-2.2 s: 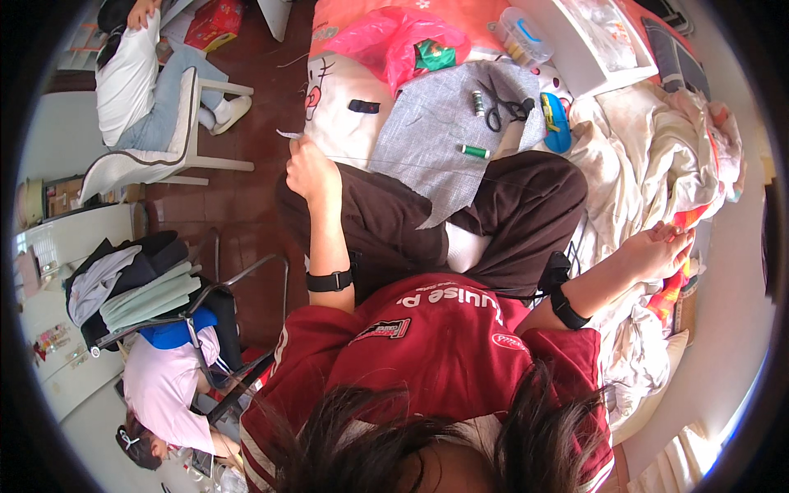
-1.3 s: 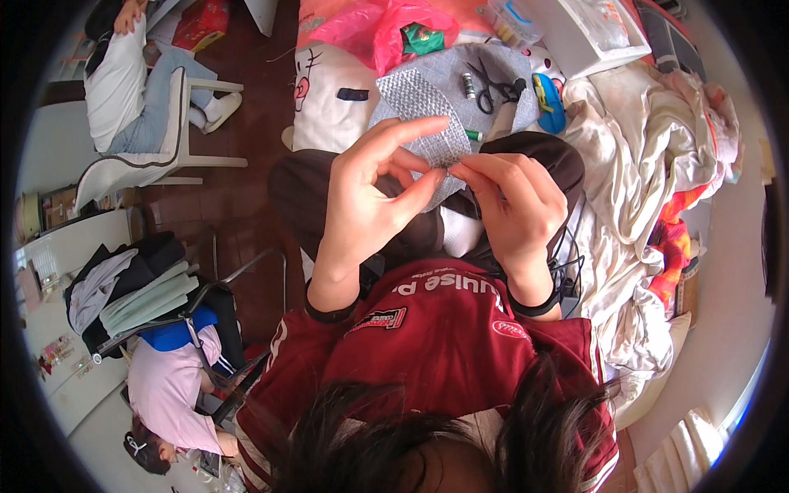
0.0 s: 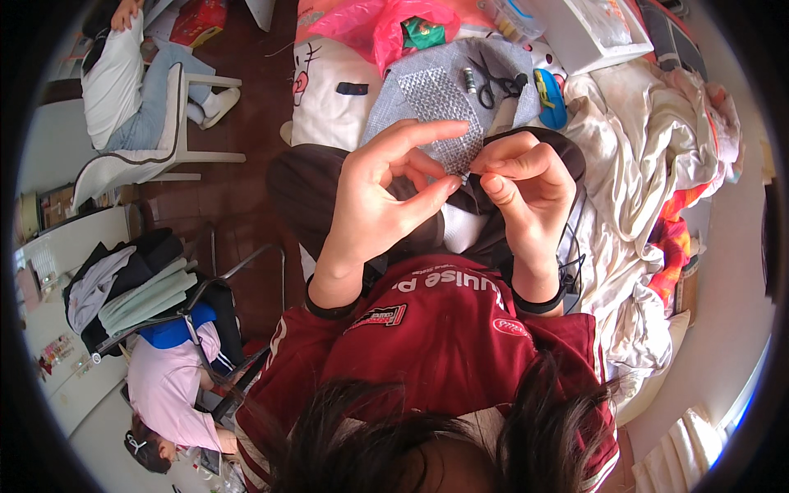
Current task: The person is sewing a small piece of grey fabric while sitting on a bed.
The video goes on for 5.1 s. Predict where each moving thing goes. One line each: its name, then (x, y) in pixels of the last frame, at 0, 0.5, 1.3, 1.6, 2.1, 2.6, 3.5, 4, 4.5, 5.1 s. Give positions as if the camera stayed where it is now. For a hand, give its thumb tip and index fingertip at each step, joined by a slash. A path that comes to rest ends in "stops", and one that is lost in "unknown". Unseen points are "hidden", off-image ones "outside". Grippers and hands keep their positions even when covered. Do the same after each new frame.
small grey woven fabric strip: (439, 111) (441, 110) (444, 119) (459, 126) (442, 122) (424, 117) (399, 122) (383, 109) (441, 139) (444, 148)
sewing needle with thread: (466, 174) (466, 175) hidden hidden hidden hidden (446, 145) (462, 199) hidden hidden
left hand: (452, 186)/(460, 134) (450, 188)/(462, 135) (447, 189)/(454, 137) (455, 200)/(465, 148) (439, 192)/(447, 142) (422, 174)/(423, 124) (395, 144)/(386, 105) (380, 133)/(377, 96) (434, 171)/(437, 125) (433, 176)/(436, 127)
right hand: (478, 181)/(492, 175) (470, 185)/(487, 181) (514, 134)/(500, 109) (465, 189)/(448, 158) (450, 192)/(437, 159) (446, 160)/(438, 149) (458, 154)/(462, 150) (493, 242)/(489, 223) (443, 155)/(431, 135) (433, 167)/(419, 146)

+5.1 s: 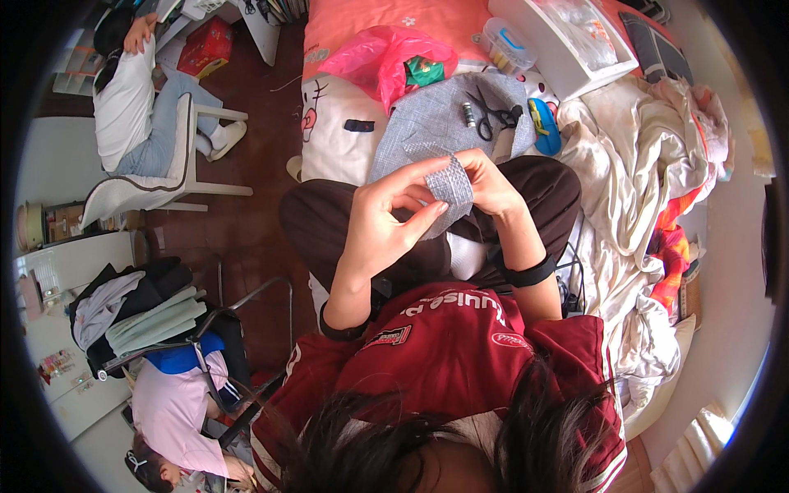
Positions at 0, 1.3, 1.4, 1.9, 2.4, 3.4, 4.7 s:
small grey woven fabric strip: (450, 181) (449, 205) (447, 209) (447, 222) (451, 222) (433, 147) (420, 153)
left hand: (441, 207)/(442, 162) (442, 245)/(443, 184) (440, 248)/(441, 186) (437, 266)/(441, 201) (440, 266)/(444, 201) (447, 195)/(452, 157) (439, 208)/(438, 169)
right hand: (440, 199)/(427, 180) (497, 101)/(497, 95) (498, 98)/(498, 92) (496, 88)/(499, 84) (493, 86)/(499, 83) (438, 189)/(437, 174) (511, 88)/(507, 85)

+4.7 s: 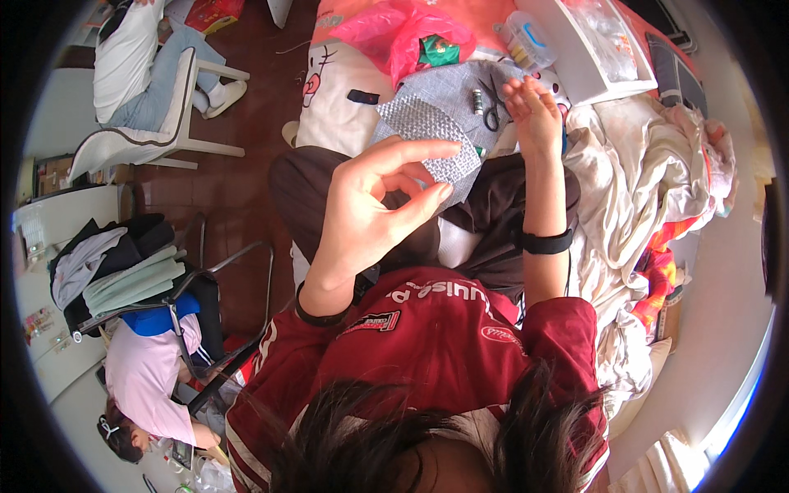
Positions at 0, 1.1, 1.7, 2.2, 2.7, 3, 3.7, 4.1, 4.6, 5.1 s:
small grey woven fabric strip: (432, 132) (241, 122) (279, 113) (415, 131) (430, 137) stops
sewing needle with thread: (514, 84) (585, 112) (559, 96) (447, 184) (458, 192) (457, 195) stops
left hand: (442, 193)/(448, 152) (266, 127)/(249, 115) (298, 127)/(285, 108) (435, 193)/(438, 148) (448, 200)/(452, 154) stops
right hand: (529, 83)/(525, 80) (597, 112)/(594, 113) (564, 98)/(562, 94) (441, 187)/(447, 180) (451, 197)/(460, 188) (452, 202)/(457, 191) stops

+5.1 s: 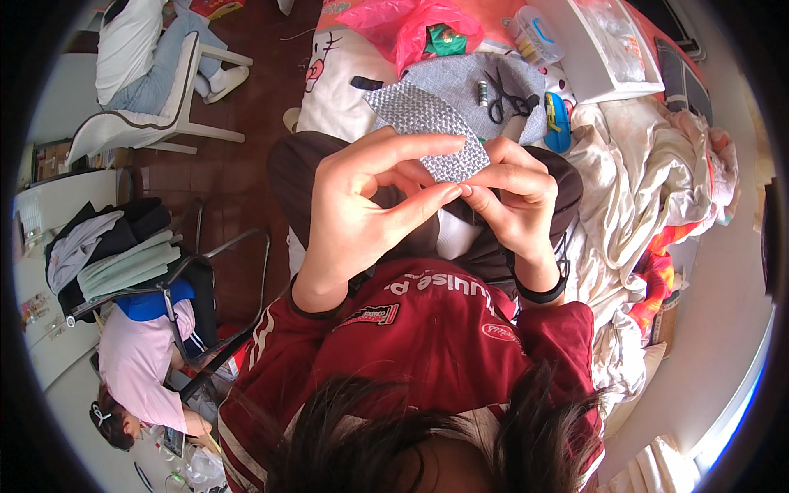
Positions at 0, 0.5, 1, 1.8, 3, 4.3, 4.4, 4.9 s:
sewing needle with thread: (462, 185) (465, 185) (462, 185) (464, 189) (461, 179) (470, 196) stops

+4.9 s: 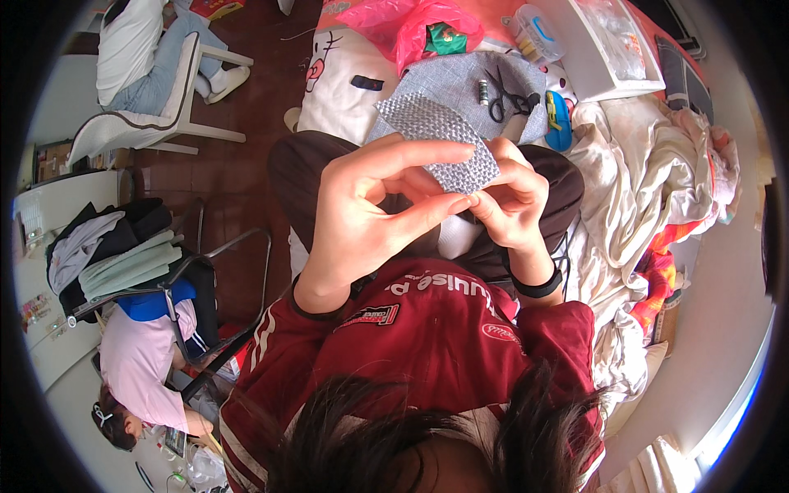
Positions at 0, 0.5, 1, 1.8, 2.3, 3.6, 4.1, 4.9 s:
small grey woven fabric strip: (444, 133) (445, 131) (418, 98) (353, 92) (346, 89) (420, 157) (440, 137) (463, 114)
sewing needle with thread: (475, 195) (474, 192) (449, 139) (679, 164) (691, 175) (478, 145) (479, 152) (491, 147)
left hand: (456, 202)/(463, 154) (458, 192)/(464, 146) (440, 150)/(447, 113) (371, 120)/(371, 98) (368, 113)/(365, 89) (433, 168)/(437, 167) (425, 165)/(471, 184) (442, 136)/(435, 102)
right hand: (456, 201)/(461, 184) (462, 187)/(471, 170) (452, 148)/(456, 132) (689, 176)/(684, 169) (674, 168)/(673, 165) (493, 144)/(497, 143) (492, 155)/(498, 152) (497, 155)/(513, 154)

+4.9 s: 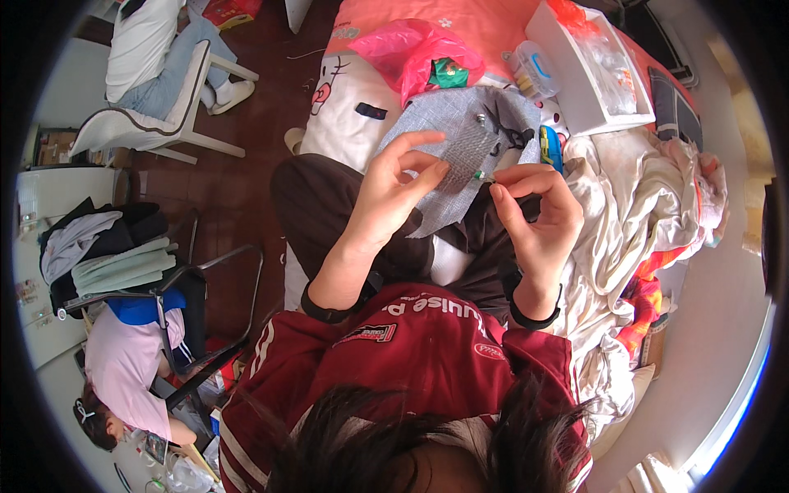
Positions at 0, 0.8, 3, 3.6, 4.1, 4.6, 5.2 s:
small grey woven fabric strip: (464, 150) (454, 123) (459, 129) (470, 131) (474, 146) (470, 153) (466, 175)
sewing needle with thread: (488, 182) (490, 186) (465, 189) (455, 193) hidden hidden (516, 91)
left hand: (443, 170)/(438, 137) (444, 178)/(450, 143) (448, 197)/(456, 153) (451, 196)/(464, 157) (456, 199)/(467, 162) (450, 200)/(460, 165) (441, 225)/(455, 188)
right hand: (494, 190)/(508, 189) (491, 197)/(512, 204) (472, 210)/(495, 214) (465, 195)/(479, 185) (463, 191)/(449, 163) (455, 177)/(444, 164) (522, 98)/(522, 95)

